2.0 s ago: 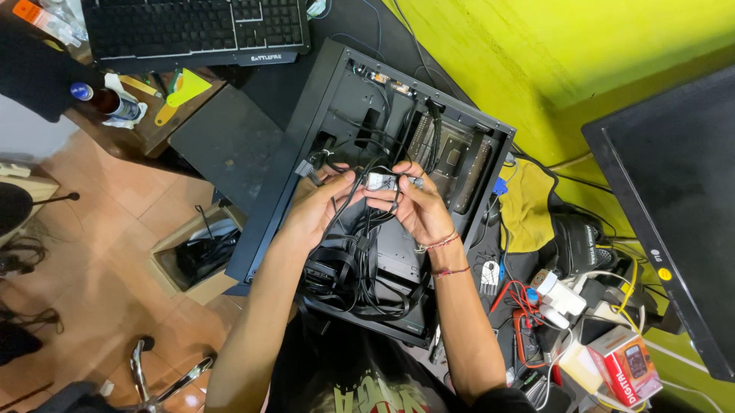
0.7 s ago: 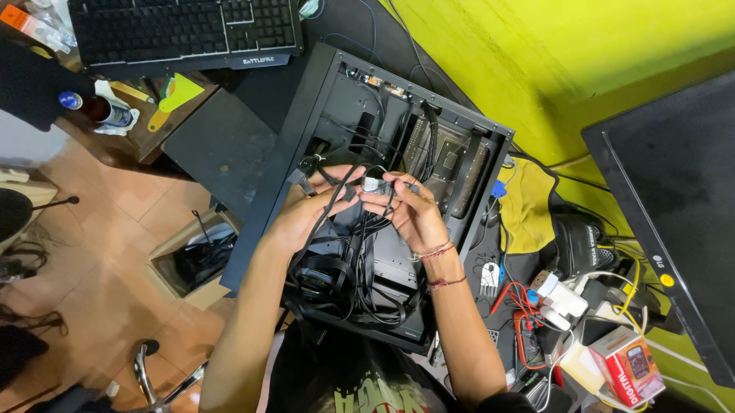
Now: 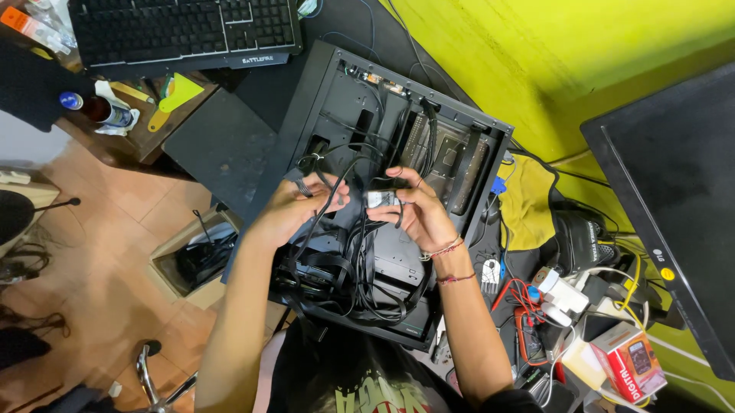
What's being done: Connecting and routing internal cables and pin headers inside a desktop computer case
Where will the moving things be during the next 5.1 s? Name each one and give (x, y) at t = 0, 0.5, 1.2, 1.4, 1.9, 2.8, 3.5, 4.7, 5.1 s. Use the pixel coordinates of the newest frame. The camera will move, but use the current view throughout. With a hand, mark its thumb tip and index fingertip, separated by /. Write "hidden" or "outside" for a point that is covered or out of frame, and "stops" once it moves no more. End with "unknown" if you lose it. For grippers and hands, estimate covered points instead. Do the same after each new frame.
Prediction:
black cable with white connector: (380, 198) (373, 192) (374, 181) (371, 179) (370, 181) (363, 188) (365, 183) (382, 192) (377, 197)
black power cable bundle: (322, 212) (334, 215) (349, 209) (349, 209) (341, 209) (331, 202) (333, 197) (334, 209) (325, 216)
left hand: (339, 201)/(344, 183) (351, 180)/(349, 177) (357, 169)/(352, 166) (361, 169)/(354, 163) (362, 170)/(354, 167) (354, 183)/(351, 175) (356, 182)/(351, 174) (366, 195)/(359, 184) (359, 199)/(351, 191)
right hand: (398, 193)/(389, 172) (391, 193)/(375, 182) (391, 185)/(379, 171) (390, 183)/(378, 170) (387, 181)/(374, 171) (362, 180)/(368, 179) (362, 176)/(371, 178) (411, 212)/(411, 196) (402, 218)/(397, 210)

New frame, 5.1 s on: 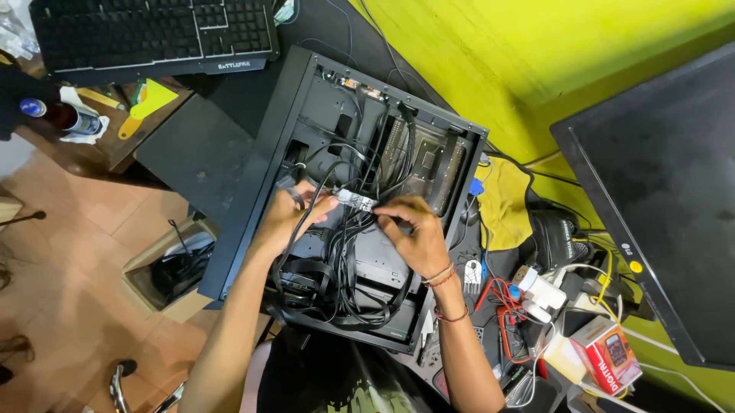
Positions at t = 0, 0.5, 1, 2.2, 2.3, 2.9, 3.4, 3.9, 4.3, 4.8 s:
black cable with white connector: (355, 200) (368, 203) (377, 191) (339, 199) stops
black power cable bundle: (302, 220) (335, 269) (346, 237) (338, 264) (338, 264) (329, 253) (332, 233) (302, 211) (292, 184) (308, 178)
left hand: (336, 202)/(329, 194) (344, 179)/(355, 146) (364, 181)/(356, 176) (329, 217)/(308, 194) (338, 222)/(314, 185) (352, 251)/(349, 246) (314, 191)/(316, 170) (303, 185)/(302, 189) (303, 184)/(295, 177) (314, 179)/(307, 165)
right hand: (380, 220)/(375, 212) (375, 221)/(376, 195) (384, 207)/(384, 188) (357, 227)/(361, 192) (354, 232)/(360, 199) (350, 186)/(377, 154) (357, 170)/(359, 148) (307, 238)/(311, 235) (355, 172)/(342, 158) (335, 178)/(344, 180)

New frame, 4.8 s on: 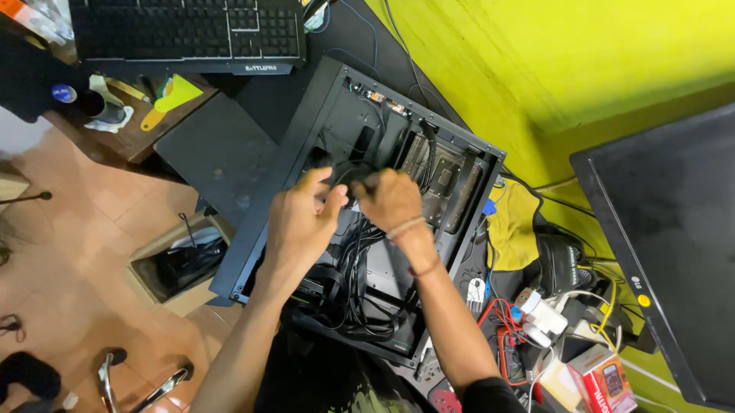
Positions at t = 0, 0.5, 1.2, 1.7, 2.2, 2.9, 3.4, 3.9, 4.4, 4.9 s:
black power cable bundle: (335, 189) (336, 189) (337, 218) (322, 228) (317, 233) (318, 229) (313, 237) (309, 234) stops
left hand: (342, 192)/(336, 177) (341, 202)/(342, 199) (340, 203)/(343, 196) (320, 214)/(322, 197) (340, 243)/(317, 199) (321, 230)/(328, 209) (322, 241)/(318, 215) (329, 243)/(311, 209) (323, 238)/(313, 210) (329, 241)/(316, 211)
right hand: (357, 190)/(364, 192) (351, 183)/(353, 178) (340, 248)/(342, 241) (361, 268)/(344, 251) (382, 257)/(365, 249) (361, 256)/(351, 241) (358, 252)/(351, 232) (359, 235)/(352, 214) (334, 208)/(335, 205) (334, 229)/(333, 229)

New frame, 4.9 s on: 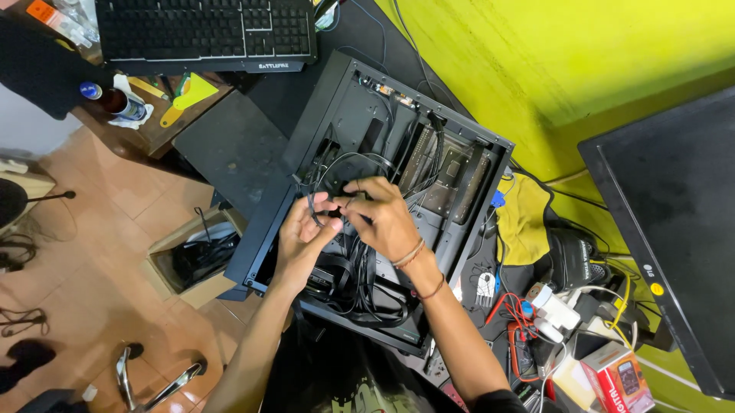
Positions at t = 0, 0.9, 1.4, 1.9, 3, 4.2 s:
black power cable bundle: (317, 217) (321, 219) (318, 208) (326, 224) (332, 230) (322, 224)
left hand: (338, 223)/(325, 195) (328, 217)/(339, 204) (325, 202)/(333, 190) (332, 218)/(338, 211) (313, 220)/(329, 218) (327, 218)/(316, 206)
right hand: (343, 211)/(342, 211) (350, 233)/(353, 236) (343, 237)/(349, 245) (342, 286)/(347, 298) (356, 246)/(345, 228) (334, 251)/(337, 247)

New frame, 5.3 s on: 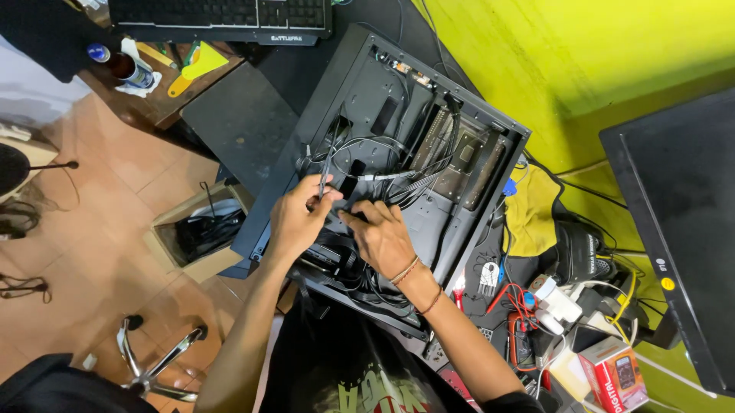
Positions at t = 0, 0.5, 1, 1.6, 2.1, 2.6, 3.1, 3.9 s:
black power cable bundle: (326, 204) (328, 209) (331, 214) (334, 216) (339, 224) (336, 219) (335, 215) (345, 211)
left hand: (334, 199)/(333, 182) (326, 194)/(322, 196) (333, 194)/(324, 184) (320, 217)/(326, 201) (316, 217)/(341, 199) (330, 219)/(322, 204) (328, 207)/(329, 198) (337, 211)/(333, 207)
right hand: (354, 230)/(346, 224) (349, 226)/(345, 221) (343, 226)/(349, 221) (344, 223)/(350, 220) (346, 226)/(348, 225) (342, 222)/(348, 221) (343, 225)/(343, 218) (361, 219)/(357, 216)

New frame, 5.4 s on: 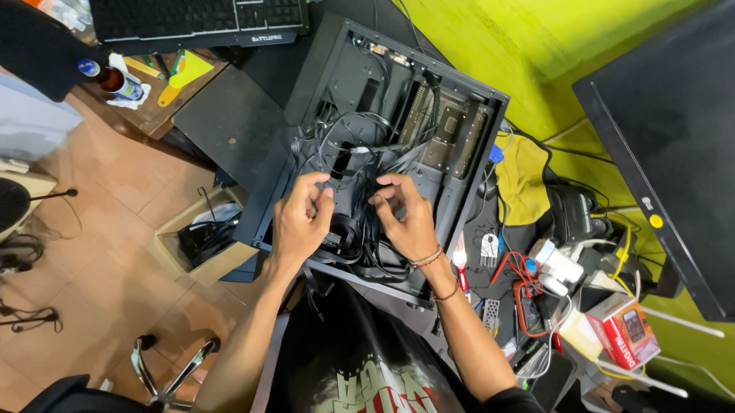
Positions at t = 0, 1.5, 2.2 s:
black power cable bundle: (350, 209) (327, 231) (288, 163)
left hand: (326, 194)/(327, 183) (277, 222)/(278, 213) (266, 170)/(265, 166)
right hand: (380, 201)/(381, 184) (395, 200)/(391, 198) (319, 163)/(315, 149)

